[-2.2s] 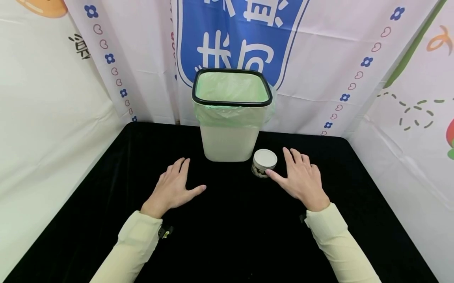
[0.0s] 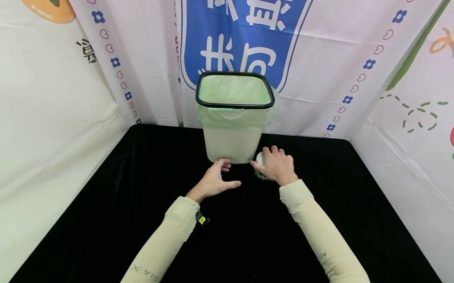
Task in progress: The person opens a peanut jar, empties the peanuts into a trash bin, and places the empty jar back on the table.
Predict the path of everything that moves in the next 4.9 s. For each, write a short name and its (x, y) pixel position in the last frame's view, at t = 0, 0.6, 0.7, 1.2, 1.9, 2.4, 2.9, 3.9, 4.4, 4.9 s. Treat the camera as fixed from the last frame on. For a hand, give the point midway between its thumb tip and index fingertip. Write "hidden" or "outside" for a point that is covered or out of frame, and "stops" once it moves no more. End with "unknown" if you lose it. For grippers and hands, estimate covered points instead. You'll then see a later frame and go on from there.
clear peanut jar: (265, 171) (264, 170) (262, 171) (253, 171) (245, 170) (244, 168) (243, 167) (242, 167) stops
white round jar lid: (267, 160) (266, 161) (264, 160) (256, 160) (247, 159) (245, 158) (244, 157) (243, 157) (241, 157) (239, 157)
left hand: (228, 170) (233, 171) (233, 171) (237, 171) (245, 169) (246, 165) (242, 162) stops
right hand: (252, 156) (253, 157) (252, 158) (244, 159) (236, 160) (234, 157) (233, 155) (230, 156) (229, 155) (226, 156)

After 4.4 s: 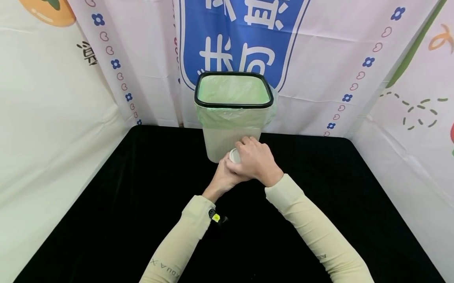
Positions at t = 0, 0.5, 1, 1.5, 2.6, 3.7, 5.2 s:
left hand: (241, 161) (241, 160) (240, 159) (240, 158) (238, 158) (238, 158) (234, 154)
right hand: (228, 155) (226, 155) (223, 156) (221, 158) (224, 146) (223, 149) (216, 152)

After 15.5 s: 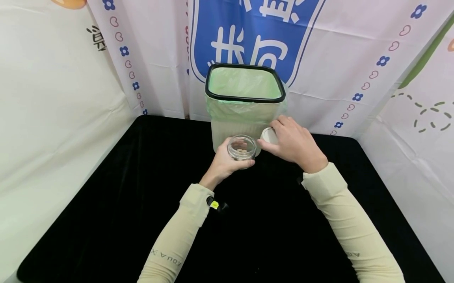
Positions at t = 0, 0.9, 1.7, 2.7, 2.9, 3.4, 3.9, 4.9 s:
white round jar lid: (273, 138) (280, 152) (279, 162) (277, 166) (277, 167) (277, 168) stops
right hand: (259, 137) (266, 152) (265, 162) (262, 167) (262, 168) (263, 170) (262, 169) (263, 160)

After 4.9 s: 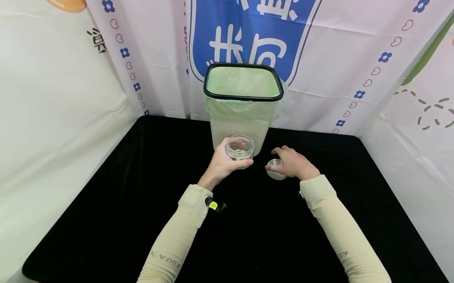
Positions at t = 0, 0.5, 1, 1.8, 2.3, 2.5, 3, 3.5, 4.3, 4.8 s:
clear peanut jar: (240, 149) (233, 145) (223, 143) (204, 135) (191, 125) (189, 121) (184, 109) (181, 98) (178, 80) (185, 68)
left hand: (240, 149) (234, 147) (224, 144) (205, 136) (194, 125) (191, 121) (185, 110) (183, 101) (180, 81) (185, 71)
right hand: (262, 159) (268, 139) (274, 124) (278, 101) (279, 94) (278, 96) (279, 92) (278, 92) (279, 96) (279, 96)

